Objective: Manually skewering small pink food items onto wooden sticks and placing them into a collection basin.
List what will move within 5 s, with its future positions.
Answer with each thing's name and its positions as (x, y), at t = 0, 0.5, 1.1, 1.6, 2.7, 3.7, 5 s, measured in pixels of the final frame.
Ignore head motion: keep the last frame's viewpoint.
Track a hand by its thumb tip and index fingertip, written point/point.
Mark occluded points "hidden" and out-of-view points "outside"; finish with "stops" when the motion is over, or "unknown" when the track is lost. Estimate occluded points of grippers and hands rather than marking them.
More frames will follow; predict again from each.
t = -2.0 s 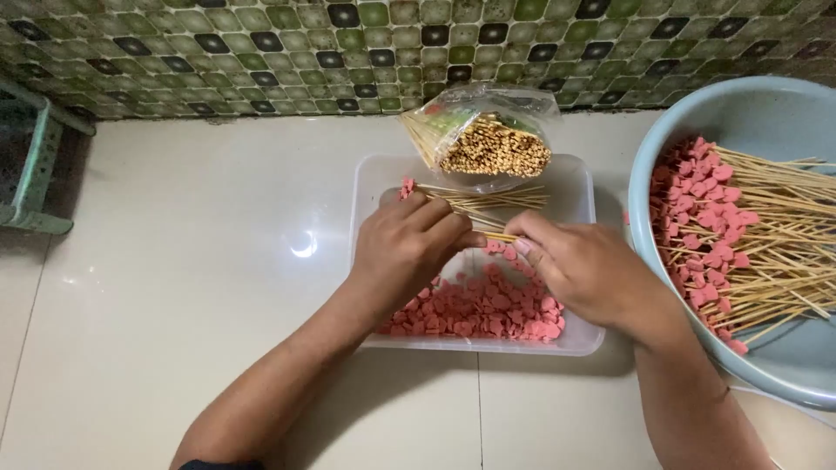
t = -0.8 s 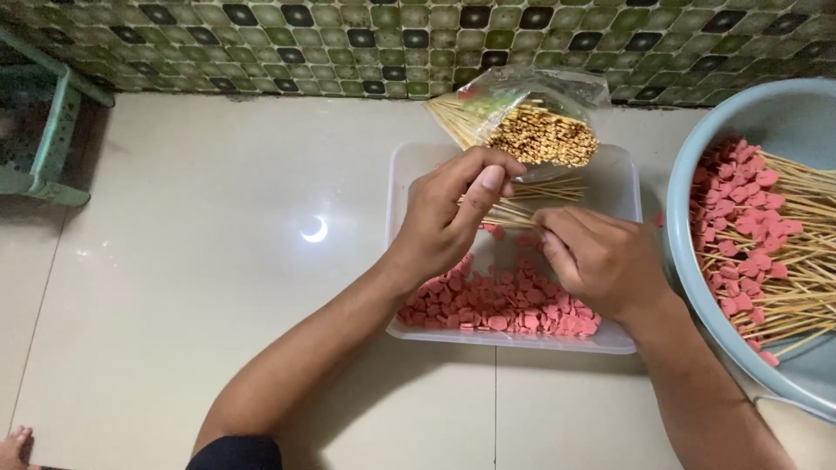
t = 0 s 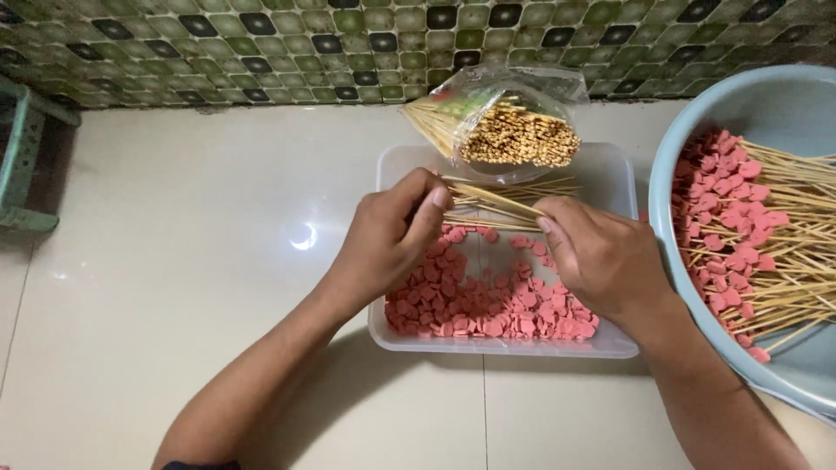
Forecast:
few wooden skewers: (528, 213) (524, 222) (521, 231) (530, 240) (533, 235) (546, 244) (541, 255)
small pink food slice: hidden hidden hidden hidden (455, 258) (476, 210) hidden
left hand: (440, 193)/(451, 208) (462, 214)/(478, 192) (469, 225)/(483, 212) (449, 261)/(470, 251) (498, 252)/(502, 245) (470, 221)/(471, 211) (497, 253)/(479, 240)
right hand: (547, 225)/(538, 213) (542, 230)/(526, 227) (527, 236)/(509, 226) (534, 248)/(524, 239) (543, 241)/(539, 232) (556, 252)/(555, 239) (548, 259)/(534, 247)

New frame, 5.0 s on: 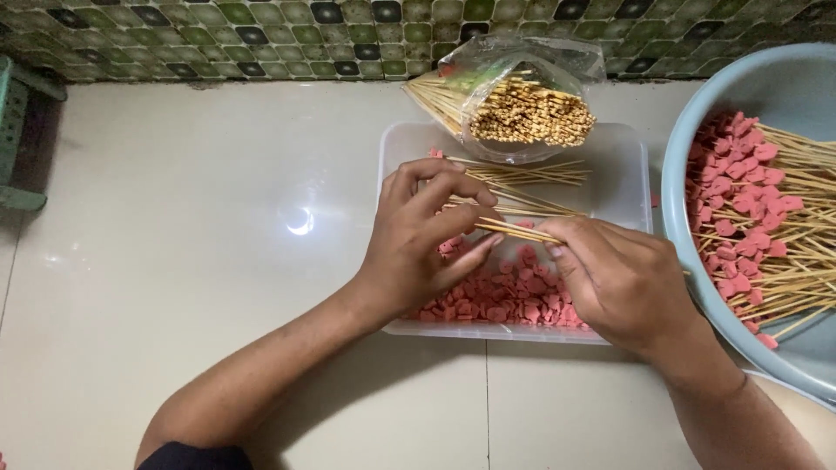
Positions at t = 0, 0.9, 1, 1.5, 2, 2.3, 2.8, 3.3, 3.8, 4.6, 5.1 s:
few wooden skewers: (549, 238) (566, 233) (564, 224) (570, 214) (577, 210) (578, 236) (579, 253) stops
wooden skewer: hidden (532, 211) (527, 203) (512, 180) (507, 179) (517, 181) hidden hidden hidden hidden hidden
left hand: (504, 235)/(485, 220) (479, 208)/(473, 195) (463, 201)/(463, 194) (446, 172)/(449, 169) (446, 170)/(451, 160) (448, 220)/(463, 216) (462, 261)/(463, 265) (455, 261)/(483, 272) (448, 260)/(451, 269) (455, 269)/(489, 280) (457, 293)/(471, 310)
right hand: (556, 242)/(541, 229) (594, 235)/(565, 213) (557, 219)/(558, 218) (545, 213)/(544, 207) (542, 216)/(528, 198) (550, 241)/(530, 226) (569, 244)/(537, 237) stops

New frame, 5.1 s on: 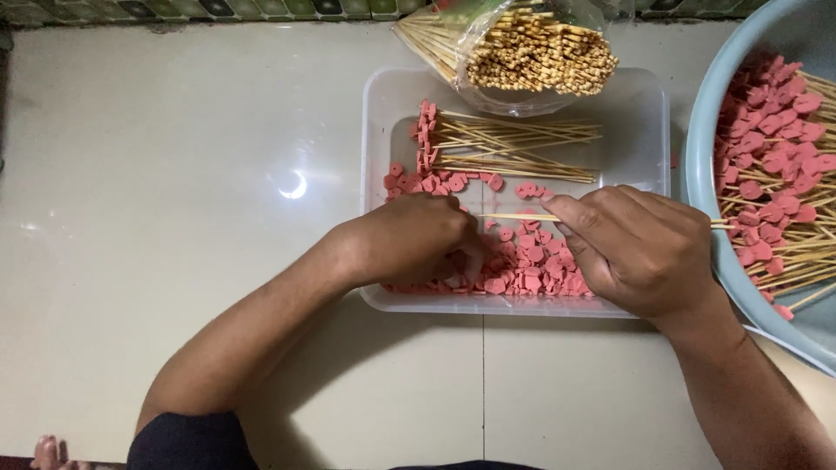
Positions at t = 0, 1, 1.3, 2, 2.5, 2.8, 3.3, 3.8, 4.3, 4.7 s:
few wooden skewers: (590, 221) (624, 219) (621, 218) (621, 219) (619, 224) (619, 225) (628, 226) (654, 238) (630, 212) (592, 164)
wooden skewer: hidden hidden hidden hidden hidden hidden hidden (625, 188) (561, 184) (517, 134)
small pink food slice: hidden (516, 167) (515, 170) (514, 176) (512, 184) (512, 185) hidden hidden hidden hidden
left hand: (451, 262)/(467, 281) (517, 185)/(519, 161) (513, 184)/(516, 163) (514, 192)/(511, 174) (521, 191)/(514, 174) (523, 190)/(513, 174) (542, 209)/(521, 186) (517, 178)/(510, 193) (502, 174)/(489, 166) (453, 122)/(444, 129)
right hand: (574, 204)/(549, 202) (610, 224)/(619, 203) (608, 222)/(615, 203) (612, 220)/(615, 204) (596, 219)/(608, 204) (593, 218)/(601, 206) (594, 226)/(599, 203) (677, 206)/(671, 190) (604, 205)/(596, 194) (551, 171)/(550, 151)

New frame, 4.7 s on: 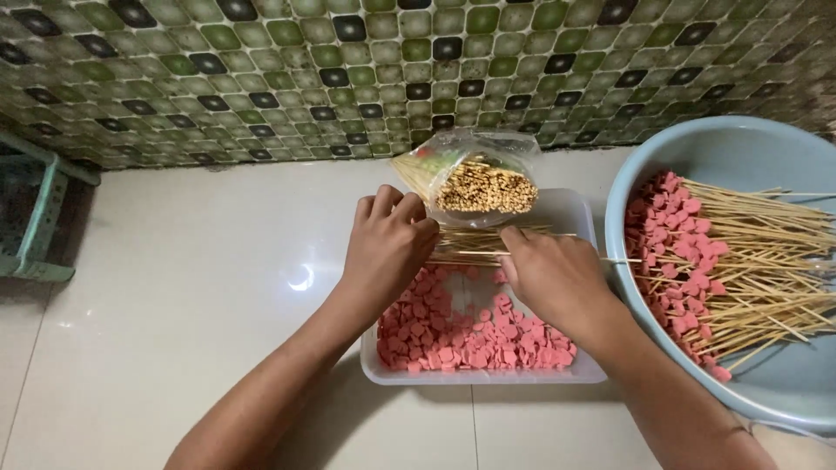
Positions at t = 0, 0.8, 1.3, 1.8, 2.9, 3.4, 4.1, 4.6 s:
few wooden skewers: (542, 257) (547, 260) (536, 294) (547, 297) stops
small pink food slice: hidden hidden hidden hidden (457, 261) (465, 277) stops
left hand: (433, 232)/(427, 237) (424, 227)/(420, 235) (426, 312)/(441, 309) (418, 310)/(435, 308) (464, 271)/(469, 248) (463, 275)/(465, 245) (462, 280)/(461, 249) (457, 272)/(468, 253)
right hand: (512, 263)/(511, 248) (500, 259)/(508, 252) (516, 299)/(496, 287) (519, 300)/(501, 289) (528, 292)/(515, 281) (525, 295)/(512, 282) stops

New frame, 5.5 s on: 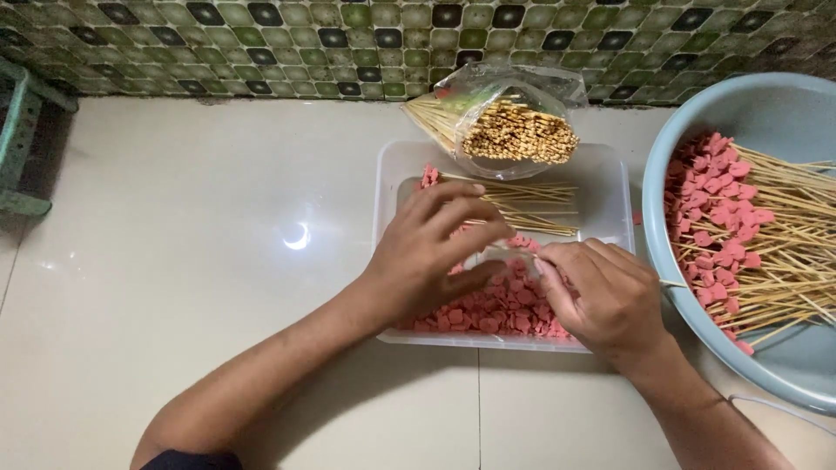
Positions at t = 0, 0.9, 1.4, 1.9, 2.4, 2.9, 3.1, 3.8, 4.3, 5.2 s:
clear plastic bag of wooden skewers: (503, 121) (503, 121) (503, 121) (503, 121) (503, 121) (503, 121) (503, 121) (503, 121) (503, 121) (485, 105)
few wooden skewers: (575, 262) (527, 211) (500, 199) (495, 200) hidden hidden hidden hidden hidden hidden
left hand: (501, 261)/(511, 230) (456, 212)/(455, 209) (438, 181)/(438, 182) (432, 186)/(435, 180) (484, 226)/(483, 214) (498, 244)/(514, 201) (510, 240)/(523, 187) (504, 233)/(498, 204) (506, 238)/(497, 200) (507, 188)/(506, 159)
right hand: (540, 263)/(541, 254) (541, 214)/(547, 213) (518, 211)/(525, 221) (511, 227)/(519, 238) (517, 204)/(511, 192) (523, 168)/(521, 141) (542, 166)/(536, 146) (502, 149)/(502, 146) (497, 149)/(501, 144) (513, 163)/(510, 160)

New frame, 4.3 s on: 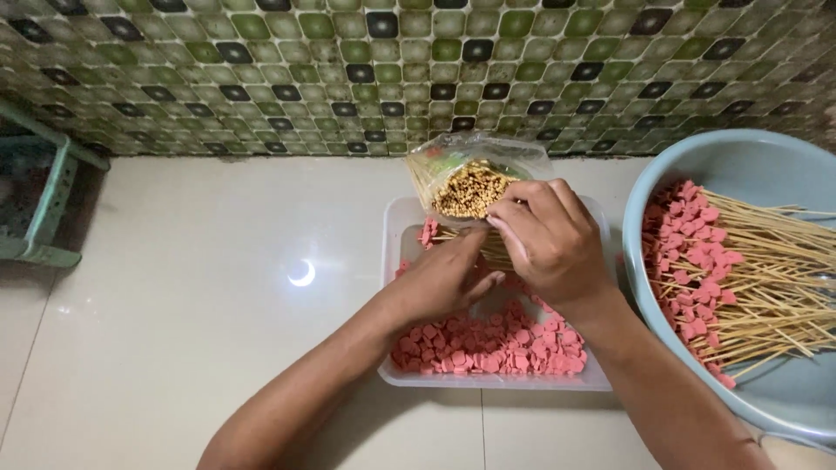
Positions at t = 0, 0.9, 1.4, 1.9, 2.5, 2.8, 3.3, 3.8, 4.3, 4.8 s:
thick bundle of wooden skewers: hidden (497, 212) (502, 237) (505, 243) (500, 243) (508, 252) (508, 268) (523, 291) (526, 317) (592, 339)
left hand: (503, 285)/(493, 250) (501, 243)/(499, 220) (488, 240)/(512, 226) (494, 242)/(513, 235) (494, 250)/(511, 240) (505, 266)/(523, 256) (510, 272)/(526, 266) (515, 290)/(525, 233) (500, 255)/(513, 233) (506, 259)/(501, 256)
right hand: (491, 211)/(494, 206) (504, 228)/(502, 226) (515, 249)/(516, 221) (519, 231)/(497, 221) (508, 244)/(508, 235) (497, 239)/(484, 224) (501, 243)/(486, 238) (508, 264)/(491, 264) (514, 300)/(498, 291) (566, 350)/(542, 309)

